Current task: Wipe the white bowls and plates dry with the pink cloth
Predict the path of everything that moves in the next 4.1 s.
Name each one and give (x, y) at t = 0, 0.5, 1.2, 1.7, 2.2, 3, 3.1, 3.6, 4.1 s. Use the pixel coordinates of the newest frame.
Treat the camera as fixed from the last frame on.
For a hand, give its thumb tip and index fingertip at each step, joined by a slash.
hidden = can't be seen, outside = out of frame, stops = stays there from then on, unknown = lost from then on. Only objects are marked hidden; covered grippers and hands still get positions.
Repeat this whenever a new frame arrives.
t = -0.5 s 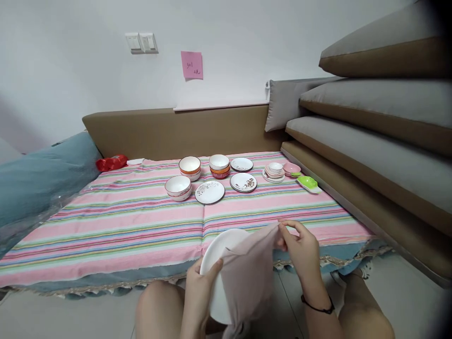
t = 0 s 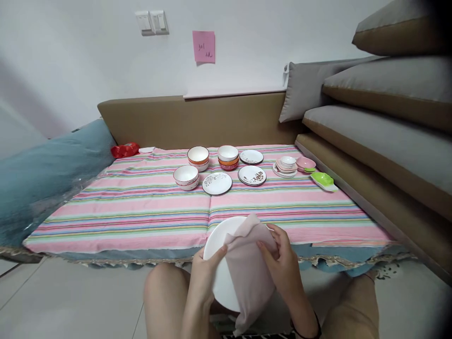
large white plate: (237, 263) (247, 307) (257, 300) (254, 291) (246, 252) (254, 272) (255, 273) (246, 270) (253, 276)
pink cloth: (251, 268) (259, 311) (269, 303) (267, 297) (254, 256) (265, 282) (265, 282) (263, 275) (272, 276)
left hand: (227, 245)/(225, 245) (235, 260)/(230, 261) (243, 260)/(239, 256) (236, 251)/(236, 256) unknown
right hand: (261, 242)/(265, 227) (258, 255)/(257, 270) (265, 221)/(265, 205) (268, 246)/(266, 252) (280, 242)/(276, 230) (282, 245)/(272, 240) (279, 246)/(268, 240) (278, 246)/(276, 248) (277, 246)/(273, 232)

